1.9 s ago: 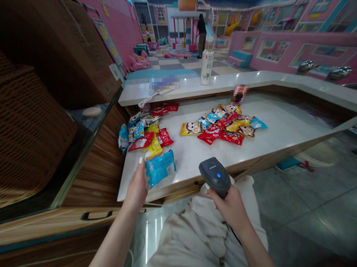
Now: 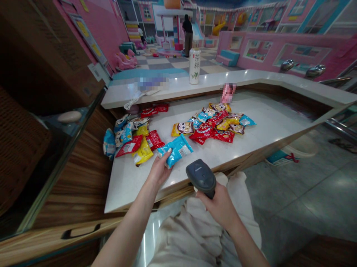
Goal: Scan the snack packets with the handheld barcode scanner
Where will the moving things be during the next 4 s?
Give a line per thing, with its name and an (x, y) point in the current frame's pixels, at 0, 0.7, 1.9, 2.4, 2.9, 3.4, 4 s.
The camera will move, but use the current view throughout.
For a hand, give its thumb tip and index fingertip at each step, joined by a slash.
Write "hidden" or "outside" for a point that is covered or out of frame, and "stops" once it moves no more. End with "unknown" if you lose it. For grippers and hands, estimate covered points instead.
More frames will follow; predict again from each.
blue snack packet: (176, 150) (200, 122) (193, 125) stops
red snack packet: (148, 112) (148, 112) (153, 111) (174, 143) (177, 148) (177, 149) (176, 141)
left hand: (172, 149)/(172, 146) (207, 133)/(203, 118) (153, 115)/(156, 110) (168, 143)/(170, 141) (171, 149)/(172, 146) (171, 150)/(173, 147) (172, 142)/(174, 139)

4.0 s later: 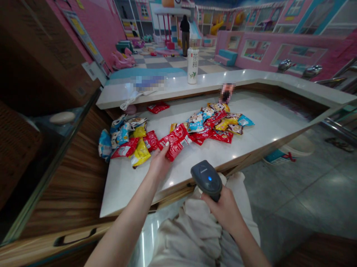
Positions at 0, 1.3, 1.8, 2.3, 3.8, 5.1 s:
handheld barcode scanner: (207, 179) (206, 172) (206, 176) (209, 177) (197, 181) (210, 181)
red snack packet: (174, 142) (204, 123) stops
red snack packet: (158, 107) (158, 107) (164, 116) (164, 121) (180, 148) (204, 116)
left hand: (170, 143)/(171, 141) (164, 115)/(159, 111) (163, 119)/(159, 116) (166, 121)/(159, 115) (175, 147)/(174, 145) (200, 119)/(204, 108)
right hand: (203, 192)/(201, 188) (200, 183)/(201, 185) (201, 188)/(201, 190) (204, 190)/(203, 191) (194, 195)/(193, 193) (206, 195)/(203, 190)

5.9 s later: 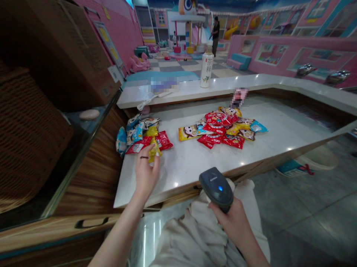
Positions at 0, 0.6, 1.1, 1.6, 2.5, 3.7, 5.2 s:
handheld barcode scanner: (217, 188) (216, 189) (216, 190) (216, 189) (205, 184) (219, 186) (216, 189)
red snack packet: (138, 146) (140, 146) (141, 154) (179, 151) (187, 148) (188, 132) (198, 124)
left hand: (158, 156)/(155, 146) (140, 146)/(135, 145) (133, 152)/(131, 151) (173, 154)/(167, 145) (183, 152)/(181, 150) (187, 140)/(187, 135) (150, 154)/(145, 147)
right hand: (210, 202)/(210, 201) (209, 205)/(210, 210) (209, 205)/(209, 208) (210, 203)/(209, 204) (203, 197)/(201, 194) (213, 200)/(211, 196) (210, 203)/(209, 201)

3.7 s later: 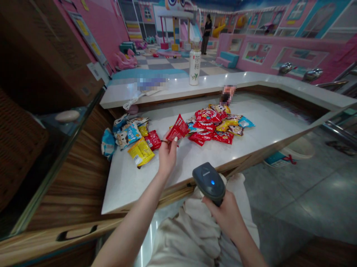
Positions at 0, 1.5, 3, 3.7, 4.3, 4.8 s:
handheld barcode scanner: (210, 182) (207, 185) (204, 183) (225, 185) (242, 186) (231, 188)
red snack packet: (177, 131) (188, 123) stops
yellow snack packet: (141, 153) (143, 154) (180, 154) (208, 137) (238, 125) (236, 126)
left hand: (177, 139)/(176, 134) (139, 156)/(134, 149) (178, 158)/(175, 151) (202, 147)/(202, 133) (237, 128)/(237, 121) (207, 148)/(213, 136)
right hand: (204, 196)/(203, 192) (201, 199)/(200, 198) (202, 197)/(200, 194) (217, 197)/(217, 201) (232, 197)/(233, 202) (223, 201)/(222, 205)

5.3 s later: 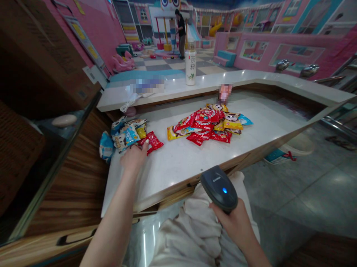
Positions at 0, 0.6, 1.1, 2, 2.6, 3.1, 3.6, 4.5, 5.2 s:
handheld barcode scanner: (219, 188) (219, 190) (211, 187) (193, 187) (194, 187) (206, 187) (225, 184) (214, 185) (209, 187)
red snack packet: (152, 142) (160, 151) (177, 152) (176, 152) (176, 152) (179, 153) (234, 114) (223, 116) (223, 116)
left hand: (148, 143)/(139, 150) (163, 154)/(157, 148) (178, 154)/(177, 151) (172, 152)/(176, 152) (174, 153)/(177, 152) (177, 153)/(178, 151) (224, 119)/(235, 110) (170, 136)/(166, 123) (115, 145)/(114, 138)
right hand: (212, 202)/(215, 213) (210, 203)/(216, 217) (206, 201)/(204, 201) (193, 203)/(190, 198) (193, 203)/(190, 198) (202, 202)/(200, 199) (219, 197)/(220, 201) (207, 199)/(209, 207) (201, 201)/(203, 209)

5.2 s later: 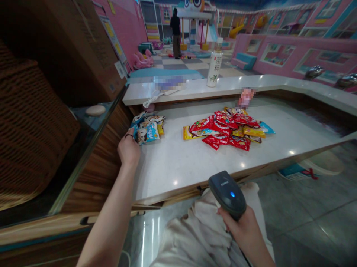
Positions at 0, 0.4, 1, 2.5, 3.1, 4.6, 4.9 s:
handheld barcode scanner: (228, 194) (227, 194) (227, 194) (212, 189) (255, 203) (235, 197) (231, 196)
blue snack packet: (132, 133) (156, 139) (185, 160) (191, 152) (239, 164) (238, 155) (238, 155)
blue snack packet: (147, 133) (147, 133) (147, 133) (147, 133) (147, 133) (163, 140) (178, 146)
left hand: (137, 137)/(136, 131) (152, 140)/(145, 130) (186, 154)/(184, 150) (186, 149)/(186, 148) (237, 173)/(247, 165) (165, 146)/(162, 136) (172, 145)/(172, 142)
right hand: (219, 207)/(220, 216) (220, 208)/(220, 216) (219, 210)/(219, 215) (210, 204)/(207, 200) (241, 215)/(244, 226) (226, 211)/(225, 217) (223, 210)/(224, 218)

